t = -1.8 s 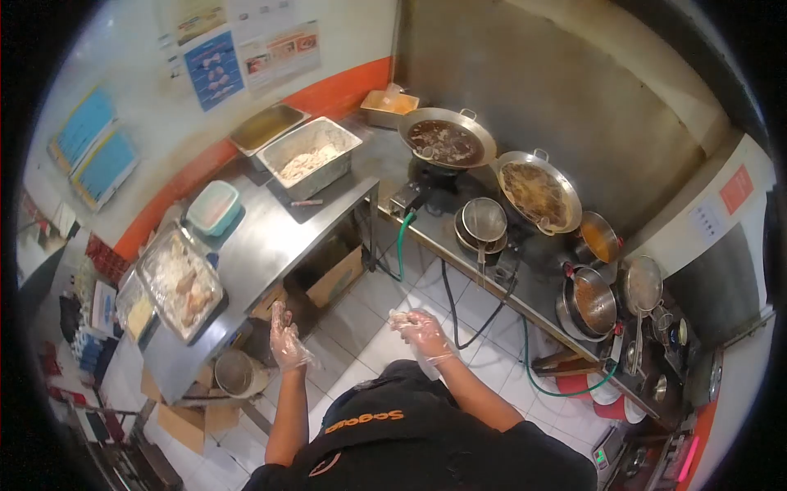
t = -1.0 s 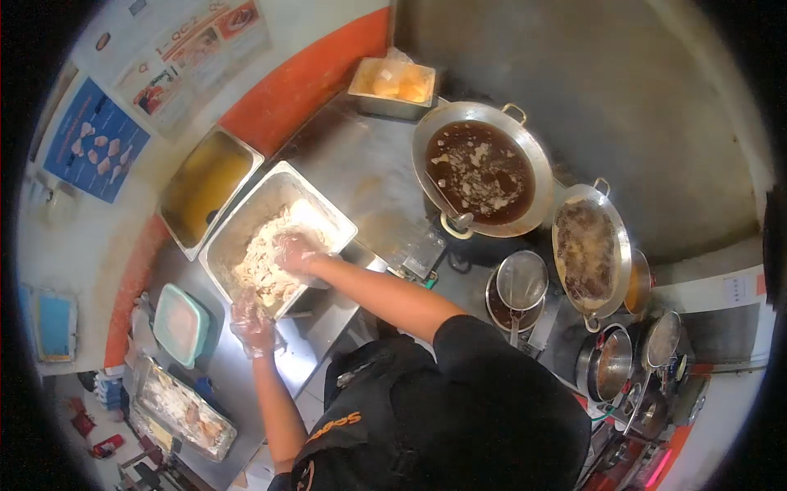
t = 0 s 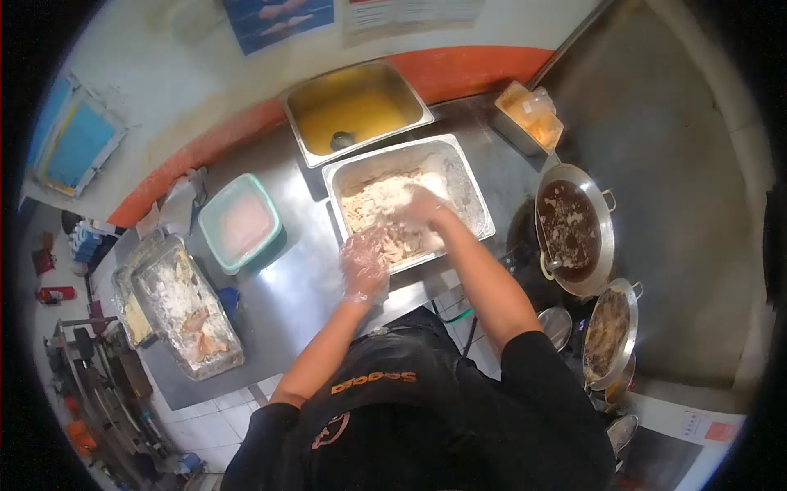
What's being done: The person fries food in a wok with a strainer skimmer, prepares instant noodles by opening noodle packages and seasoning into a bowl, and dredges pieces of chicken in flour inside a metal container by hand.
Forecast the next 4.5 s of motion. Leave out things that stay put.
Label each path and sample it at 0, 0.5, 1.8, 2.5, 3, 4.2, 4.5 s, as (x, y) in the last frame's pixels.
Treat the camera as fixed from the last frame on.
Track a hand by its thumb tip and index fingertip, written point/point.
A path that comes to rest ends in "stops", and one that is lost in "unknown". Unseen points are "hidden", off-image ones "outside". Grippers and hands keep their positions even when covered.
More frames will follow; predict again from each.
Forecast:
flour-coated chicken pieces: (386, 215) (386, 212) (391, 205) (393, 191) (397, 194) (395, 185) (412, 179)
left hand: (379, 256)/(382, 229) (374, 193)/(372, 196) (383, 186)/(386, 187) (382, 230)/(376, 231) (394, 224)/(401, 227) (400, 201)/(389, 181) (402, 195)/(388, 171)
right hand: (396, 215)/(403, 194) (385, 175)/(389, 179) (395, 185)/(396, 182) (427, 204)/(428, 201) (412, 222)/(407, 223) (401, 198)/(411, 174) (434, 186)/(436, 172)

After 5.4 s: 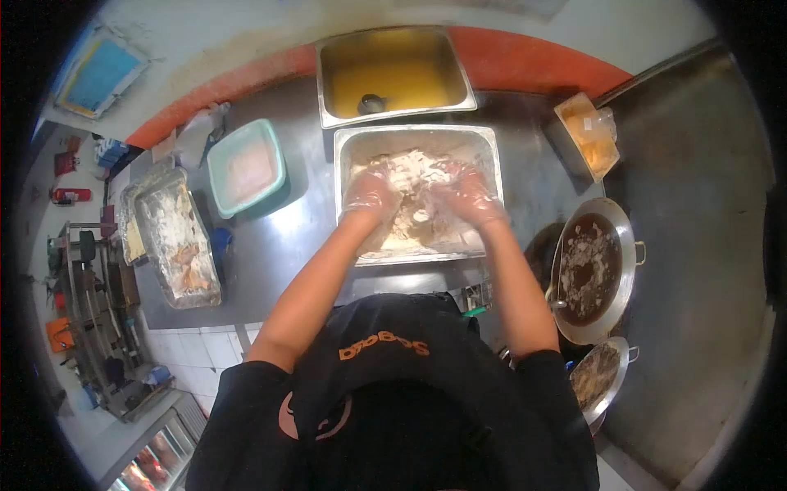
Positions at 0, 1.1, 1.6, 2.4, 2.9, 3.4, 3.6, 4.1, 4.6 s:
flour-coated chicken pieces: (412, 178) (411, 176) (406, 177) (413, 179) (421, 182) (418, 176) (422, 177) stops
left hand: (394, 192)/(389, 173) (389, 186)/(399, 163) (415, 190)/(421, 163) (382, 187)/(390, 180) (378, 174)/(384, 155) (430, 203)/(423, 184) (419, 196)/(416, 188) (449, 196)/(444, 178) (419, 197)/(414, 188)
right hand: (439, 192)/(442, 172) (475, 176)/(467, 149) (440, 177)/(435, 142) (443, 187)/(449, 179) (473, 176)/(474, 163) (451, 163)/(453, 149) (470, 156)/(474, 142) (477, 149)/(480, 135) (489, 151)/(490, 137)

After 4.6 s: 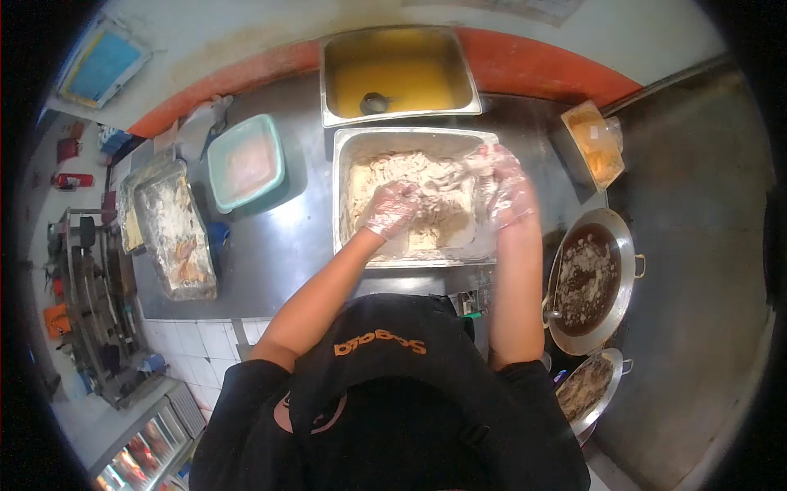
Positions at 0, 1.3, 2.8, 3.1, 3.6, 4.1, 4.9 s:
flour-coated chicken pieces: (424, 184) (408, 189) (409, 197) (405, 195) (408, 208) (403, 192) (402, 192)
left hand: (419, 202)/(414, 192) (370, 178)/(372, 174) (381, 170)/(386, 173) (382, 160)/(391, 162) (390, 196)/(395, 197) (390, 159)/(394, 163) (395, 195)/(392, 191)
right hand: (491, 160)/(494, 145) (443, 215)/(439, 208) (439, 160)/(449, 166) (436, 157)/(426, 165) (419, 198)/(418, 203) (419, 162)/(425, 166) (410, 186)/(425, 185)

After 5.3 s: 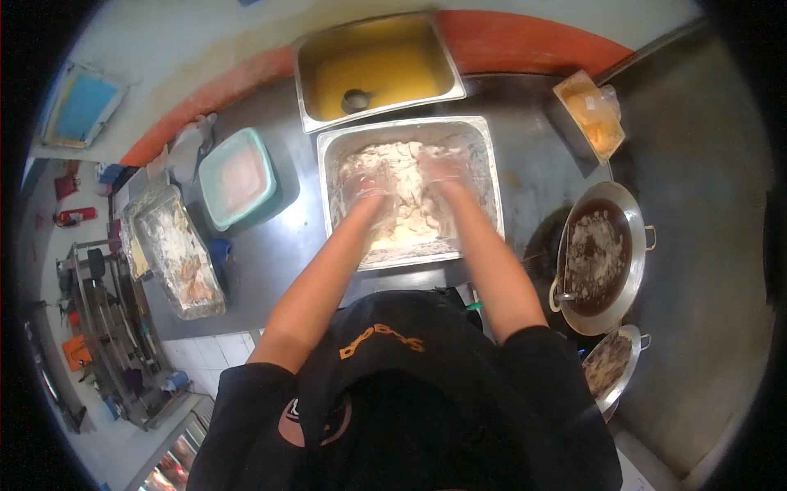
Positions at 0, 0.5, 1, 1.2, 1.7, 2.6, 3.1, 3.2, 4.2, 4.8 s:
left hand: (382, 171)/(367, 165) (393, 185)/(381, 163) (409, 171)/(407, 173) (396, 176)/(385, 165) (398, 164)/(404, 167) (393, 204)/(398, 204) (385, 188)/(392, 188) (377, 185)/(386, 184) (393, 188)/(382, 164) (374, 196)/(371, 170)
right hand: (423, 156)/(437, 159) (425, 177)/(425, 157) (406, 181)/(418, 183) (415, 176)/(423, 174) (416, 161)/(438, 156) (405, 206)/(402, 207) (414, 184)/(413, 191) (421, 180)/(416, 184) (408, 183)/(430, 155) (423, 195)/(436, 169)

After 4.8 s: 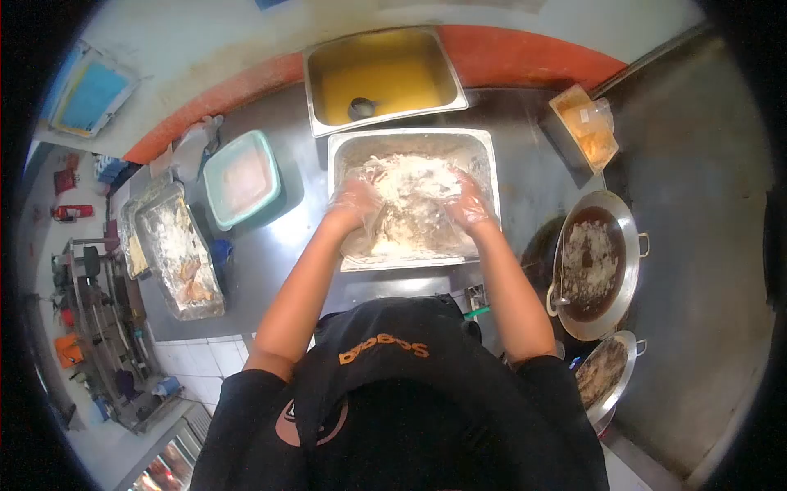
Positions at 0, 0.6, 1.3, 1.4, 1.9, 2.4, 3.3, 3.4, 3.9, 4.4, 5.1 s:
left hand: (380, 199)/(378, 175) (390, 199)/(382, 175) (383, 199)/(387, 158) (387, 196)/(383, 164) (389, 154)/(393, 148) (377, 208)/(384, 162) (376, 191)/(380, 166) (374, 197)/(379, 170) stops
right hand: (429, 198)/(441, 174) (413, 194)/(430, 164) (418, 203)/(428, 166) (409, 202)/(423, 166) (434, 186)/(432, 161) (425, 209)/(440, 167) (442, 196)/(436, 166) (449, 195)/(443, 164) (455, 201)/(453, 176) (430, 195)/(435, 189) (461, 195)/(453, 176)

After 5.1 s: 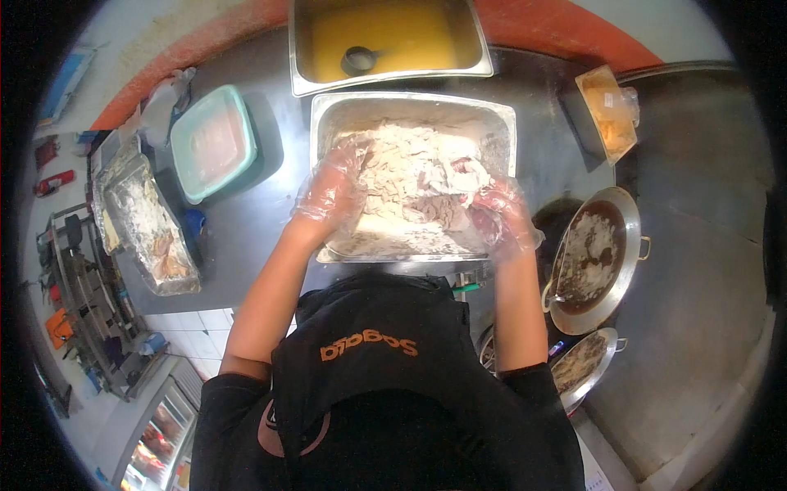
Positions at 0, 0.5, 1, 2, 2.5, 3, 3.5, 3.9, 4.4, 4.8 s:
flour-coated chicken pieces: (418, 174) (416, 174) (399, 177) (402, 163) (404, 195) (416, 176) (418, 170) (416, 163) (415, 181) (427, 177)
left hand: (360, 183)/(369, 145) (359, 185)/(369, 146) (366, 175)/(362, 155) (395, 144)/(392, 146) (381, 201)/(379, 165) (400, 171)/(396, 148) (374, 176)/(374, 143) (370, 154)/(377, 118) (377, 194)/(410, 158) (394, 190)/(398, 159)
right hand: (478, 195)/(469, 165) (491, 191)/(480, 164) (426, 179)/(447, 150) (401, 150)/(432, 129) (439, 200)/(453, 162) (426, 194)/(442, 160) (450, 191)/(462, 157) (460, 178)/(467, 147) (437, 190)/(455, 165) (434, 230)/(451, 201)

